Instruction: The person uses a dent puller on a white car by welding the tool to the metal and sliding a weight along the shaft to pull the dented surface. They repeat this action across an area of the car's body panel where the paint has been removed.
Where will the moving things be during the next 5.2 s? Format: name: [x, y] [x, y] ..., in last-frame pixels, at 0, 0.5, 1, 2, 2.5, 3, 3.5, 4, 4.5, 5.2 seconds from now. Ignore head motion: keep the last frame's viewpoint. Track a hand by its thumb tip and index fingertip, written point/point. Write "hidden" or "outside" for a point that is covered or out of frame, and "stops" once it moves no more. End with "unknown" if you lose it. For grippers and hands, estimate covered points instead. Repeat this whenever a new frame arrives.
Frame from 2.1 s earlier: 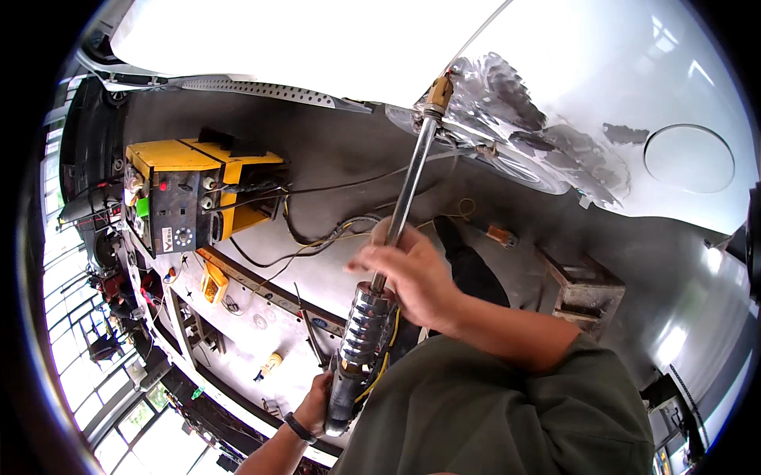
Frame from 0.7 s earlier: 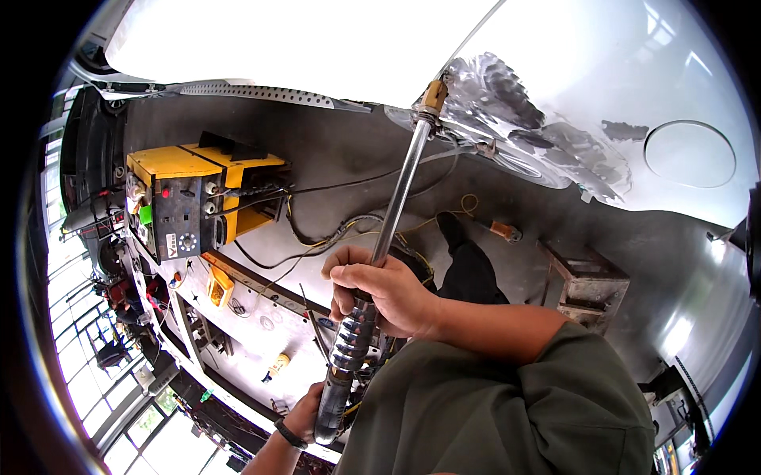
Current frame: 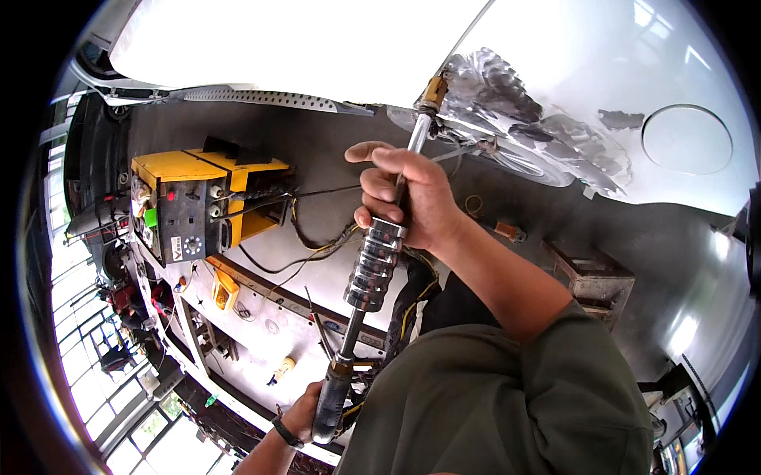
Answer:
slide hammer dent puller: [376, 259] [371, 255] [379, 258] [380, 255] [381, 246] [378, 246] [380, 269] [386, 251] [385, 254] [389, 249]
left hand: [322, 381]/[340, 399] [314, 385]/[333, 394] [325, 384]/[340, 385] [329, 382]/[341, 383] [333, 383]/[346, 386] [325, 378]/[345, 395] [327, 391]/[346, 396] [335, 384]/[349, 385] [335, 379]/[349, 384] [343, 374]/[355, 373]
right hand: [380, 160]/[350, 167] [338, 262]/[333, 266] [334, 289]/[326, 292] [367, 206]/[355, 218] [367, 201]/[354, 212] [368, 192]/[354, 197] [336, 293]/[328, 295] [347, 275]/[337, 278] [389, 163]/[373, 168] [351, 269]/[344, 273]

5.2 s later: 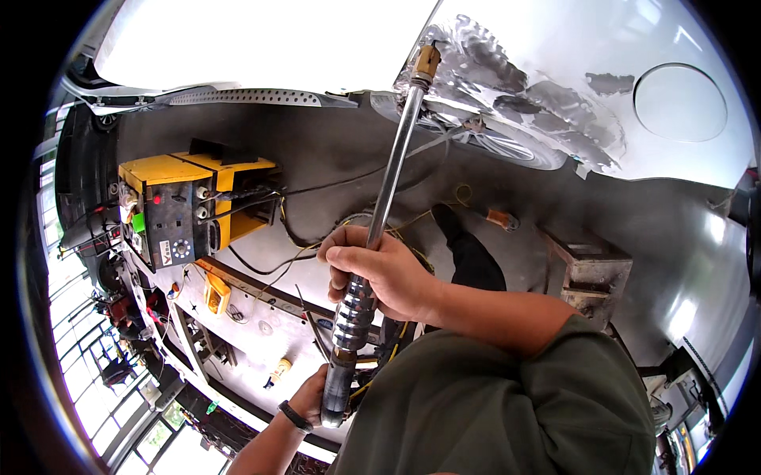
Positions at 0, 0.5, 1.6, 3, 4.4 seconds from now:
slide hammer dent puller: [375, 235] [372, 236] [391, 211] [412, 210] [400, 208]
left hand: [335, 371]/[347, 369] [329, 368]/[350, 379] [333, 328]/[348, 330] [344, 340]/[361, 341] [367, 318]/[381, 332]
right hand: [331, 254]/[324, 259] [360, 157]/[346, 163] [360, 212]/[369, 198] [370, 215]/[368, 212] [368, 256]/[380, 244]

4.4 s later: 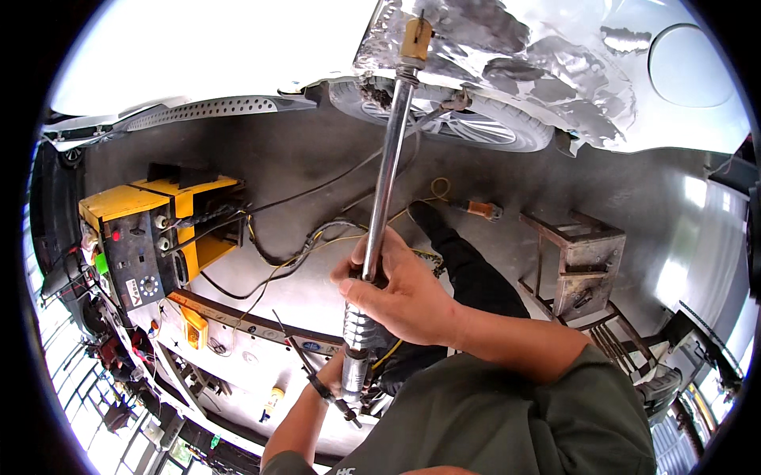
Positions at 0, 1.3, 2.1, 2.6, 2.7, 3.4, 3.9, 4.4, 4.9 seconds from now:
slide hammer dent puller: [380, 211] [386, 217] [402, 222] [404, 213] [402, 213] [394, 206] [387, 204] [366, 210] [351, 217]
left hand: [358, 341]/[376, 355] [323, 343]/[352, 333] [348, 335]/[372, 342] [364, 349]/[386, 344] [365, 350]/[385, 347] [328, 348]/[347, 339] [344, 340]/[365, 347] [329, 348]/[353, 348] [320, 364]/[341, 363]
right hand: [350, 280]/[363, 262] [352, 248]/[345, 234] [364, 271]/[376, 271] [374, 280]/[389, 273] [373, 281]/[388, 274] [351, 254]/[348, 241] [340, 256]/[353, 222] [329, 247]/[344, 232] [316, 252]/[331, 245]

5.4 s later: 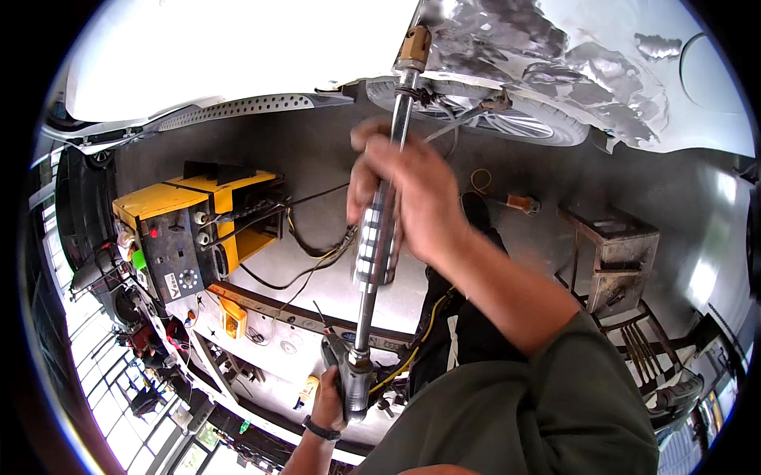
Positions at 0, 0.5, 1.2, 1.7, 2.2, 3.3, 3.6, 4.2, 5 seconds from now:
left hand: [334, 364]/[357, 368] [340, 363]/[360, 365] [348, 367]/[368, 369] [322, 369]/[346, 369] [328, 365]/[349, 369] [333, 359]/[356, 366] [328, 359]/[352, 366] [324, 353]/[348, 357] [351, 348]/[374, 360]
right hand: [366, 158]/[356, 163] [342, 279]/[346, 276] [342, 274]/[345, 272] [348, 218]/[339, 207] [332, 281]/[333, 273] [344, 207]/[336, 198] [362, 179]/[350, 174] [351, 232]/[343, 223] [349, 274]/[359, 243]

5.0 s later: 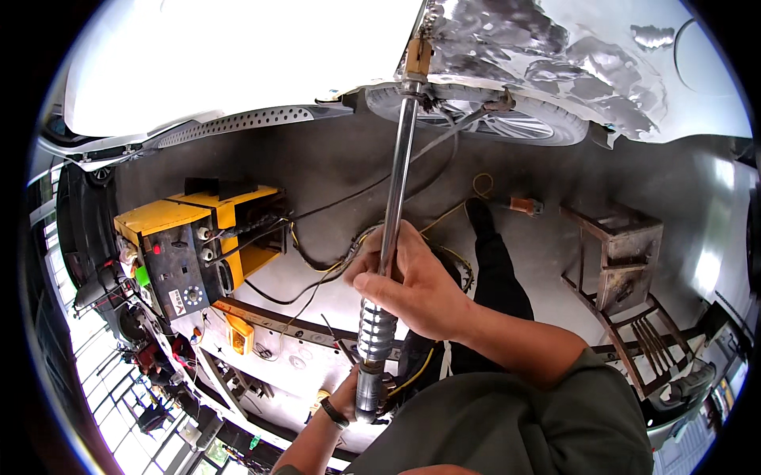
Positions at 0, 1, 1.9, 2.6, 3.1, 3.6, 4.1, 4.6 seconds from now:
slide hammer dent puller: [391, 226] [402, 224] [390, 222] [432, 220] [446, 210] [450, 204] [452, 211] [459, 249]
left hand: [364, 359]/[388, 370] [361, 370]/[385, 368] [326, 363]/[348, 355] [389, 336]/[409, 337] [399, 345]/[417, 341] [407, 344]/[424, 339] [402, 344]/[420, 341] [396, 354]/[414, 350]
right hand: [362, 281]/[371, 250] [372, 262]/[382, 252] [355, 267]/[357, 245] [397, 254]/[408, 235] [414, 246]/[424, 232] [423, 246]/[431, 232] [410, 231]/[413, 230] [418, 287]/[420, 286]

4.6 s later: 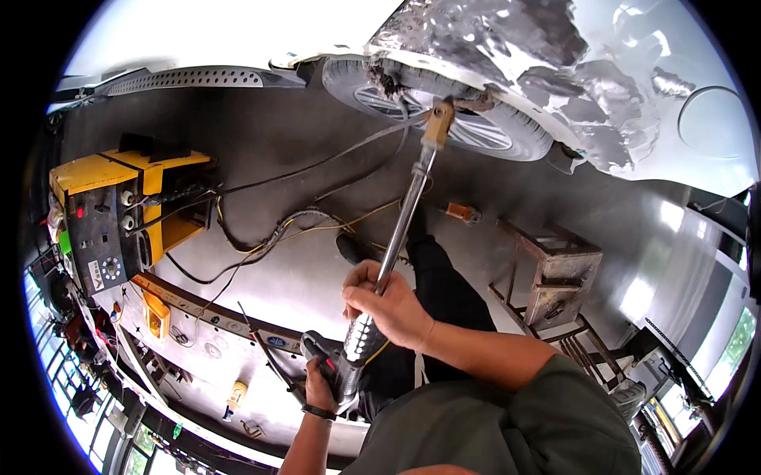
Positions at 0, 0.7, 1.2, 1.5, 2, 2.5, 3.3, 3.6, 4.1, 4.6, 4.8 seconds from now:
slide hammer dent puller: [392, 252] [390, 215] [391, 216] [383, 216] [369, 213] [381, 227] [377, 219] [380, 217] [368, 208] [380, 223] [374, 213]
left hand: [315, 356]/[334, 352] [330, 354]/[346, 354] [322, 357]/[347, 350] [317, 356]/[342, 350] [292, 354]/[309, 346] [323, 341]/[341, 346] [329, 341]/[347, 350] [331, 336]/[350, 343] [317, 328]/[333, 334] [321, 346]/[341, 345] [321, 350]/[343, 348]
right hand: [345, 292]/[348, 292] [346, 266]/[347, 264] [358, 238]/[348, 233] [349, 229]/[335, 220] [333, 261]/[331, 238] [352, 265]/[365, 245] [362, 184]/[356, 184] [347, 264]/[348, 250] [349, 248]/[362, 222] [355, 260]/[371, 245] [345, 258]/[364, 240]

